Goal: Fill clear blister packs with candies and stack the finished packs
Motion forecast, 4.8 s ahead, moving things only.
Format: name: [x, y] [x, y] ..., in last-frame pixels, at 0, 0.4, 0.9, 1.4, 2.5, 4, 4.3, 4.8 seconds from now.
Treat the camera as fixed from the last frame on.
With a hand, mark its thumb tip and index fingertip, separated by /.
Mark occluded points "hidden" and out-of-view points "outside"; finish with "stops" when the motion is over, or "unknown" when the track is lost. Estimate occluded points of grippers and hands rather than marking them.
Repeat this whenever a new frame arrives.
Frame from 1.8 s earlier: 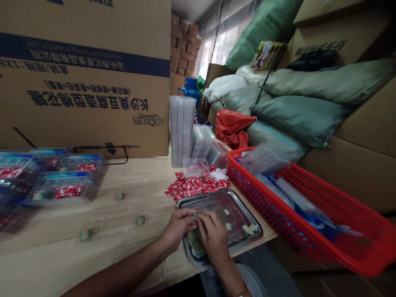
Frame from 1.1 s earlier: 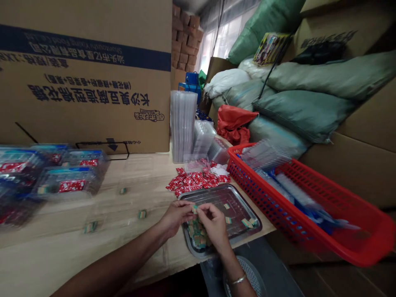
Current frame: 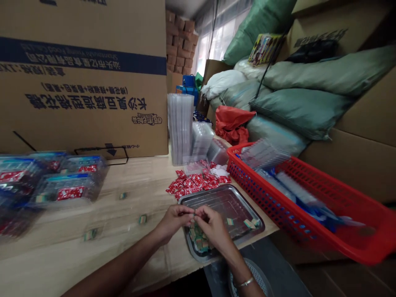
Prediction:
small green candy packets: [194, 214] [192, 217] [172, 208] [127, 204] [125, 174] stops
left hand: [197, 218]/[195, 213] [197, 218]/[192, 213] [175, 212]/[173, 208] [130, 206]/[130, 207] [78, 223]/[84, 220] [89, 225]/[91, 218] [101, 233]/[103, 219] [140, 232]/[143, 231]
right hand: [193, 217]/[192, 218] [233, 222]/[231, 223] [172, 208]/[174, 211] [131, 205]/[133, 206] [121, 171]/[125, 174] [144, 263]/[137, 233] [141, 254]/[137, 223] [192, 185]/[189, 183]

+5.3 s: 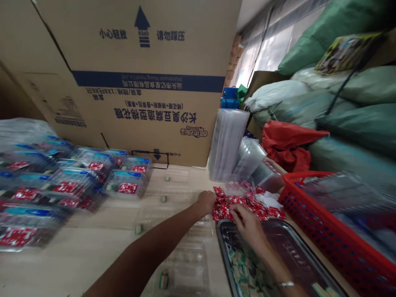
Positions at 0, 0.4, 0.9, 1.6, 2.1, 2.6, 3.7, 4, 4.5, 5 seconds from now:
red candy sachet: [230, 210] [234, 221] [199, 227] stops
red candy sachet: [217, 196] [179, 189] [180, 197] stops
red candy sachet: hidden hidden hidden [218, 188] hidden hidden [181, 178] stops
red candy sachet: hidden hidden hidden hidden hidden [212, 197] [161, 226] stops
red candy sachet: hidden hidden hidden hidden hidden hidden hidden [214, 200] [187, 278] [193, 276]
left hand: [219, 201]/[215, 199] [173, 192]/[177, 193] [180, 198]/[180, 203] [214, 197]/[212, 197] [220, 202]/[216, 197] [209, 191]/[211, 193] [157, 240]/[161, 231] [157, 239]/[161, 226] outside/[169, 272] [186, 278]/[194, 276]
right hand: [232, 209]/[229, 211] [238, 218]/[236, 220] [219, 205]/[214, 204] [221, 188]/[218, 190] unknown

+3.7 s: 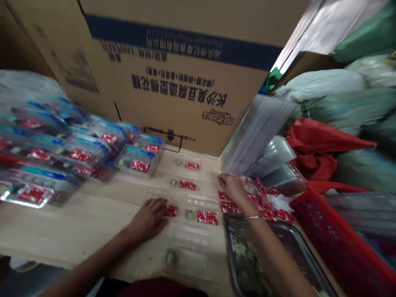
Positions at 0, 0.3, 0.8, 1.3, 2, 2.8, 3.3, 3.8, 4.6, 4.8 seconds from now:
clear blister pack: [187, 254] [187, 254] [183, 259] [196, 256] [190, 255] stops
red candy sachet: hidden [224, 194] [192, 262] [198, 263] stops
crumpled white tissue: [280, 202] [280, 202] [280, 202] [280, 202] [280, 202] [283, 194] [249, 204] [293, 208] [292, 213] [292, 213]
left hand: [166, 223]/[170, 216] [166, 223]/[170, 211] [167, 279]/[177, 256] [195, 267]/[203, 267] [263, 236]/[274, 217] [263, 223]/[261, 210] [255, 207]/[267, 213] [185, 195]/[182, 185] [150, 213]/[148, 199] [148, 215]/[147, 201]
right hand: [221, 183]/[217, 184] [231, 198]/[227, 195] [202, 266]/[195, 265] [233, 248]/[227, 249] [272, 208]/[261, 202] [289, 205]/[284, 197] [259, 203]/[251, 202] [296, 206]/[296, 201] [209, 257]/[207, 233] [185, 279]/[186, 237]

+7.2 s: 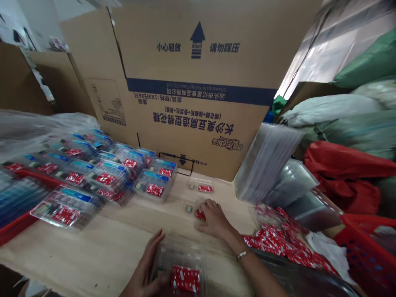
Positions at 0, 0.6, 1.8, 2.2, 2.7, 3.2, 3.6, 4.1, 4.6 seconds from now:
clear blister pack: [202, 186] [202, 186] [193, 239] [171, 279] [180, 263] [170, 194] [166, 164] [158, 163] [157, 162]
clear blister pack: [198, 210] [195, 239] [177, 278] [172, 283] [181, 265] [172, 197] [168, 167] [159, 165] [158, 164]
clear blister pack: [180, 271] [180, 271] [173, 283] [168, 291] [177, 270] [169, 199] [165, 168] [157, 166] [156, 165]
clear blister pack: [180, 267] [180, 267] [174, 281] [169, 288] [178, 267] [169, 197] [166, 167] [157, 166] [156, 165]
clear blister pack: [180, 274] [180, 274] [173, 287] [168, 294] [177, 271] [169, 201] [165, 170] [157, 168] [156, 167]
small green candy packets: [192, 186] [192, 186] [184, 240] [160, 283] [158, 219] [157, 182] [157, 162] hidden hidden
red candy sachet: [200, 214] [203, 244] [182, 288] hidden hidden hidden hidden hidden hidden
red candy sachet: [205, 188] [205, 188] [199, 245] [180, 291] [179, 278] [173, 199] [170, 167] [161, 167] [160, 167]
left hand: [163, 274]/[164, 235] outside/[164, 239] [152, 282]/[160, 238] [160, 281]/[158, 242] [163, 285]/[165, 245] [153, 233]/[155, 213] [148, 211]/[142, 193] [152, 206]/[148, 190] [153, 207]/[148, 189]
right hand: [199, 226]/[199, 209] [198, 260]/[191, 219] [190, 255]/[187, 217] outside/[177, 245] unknown

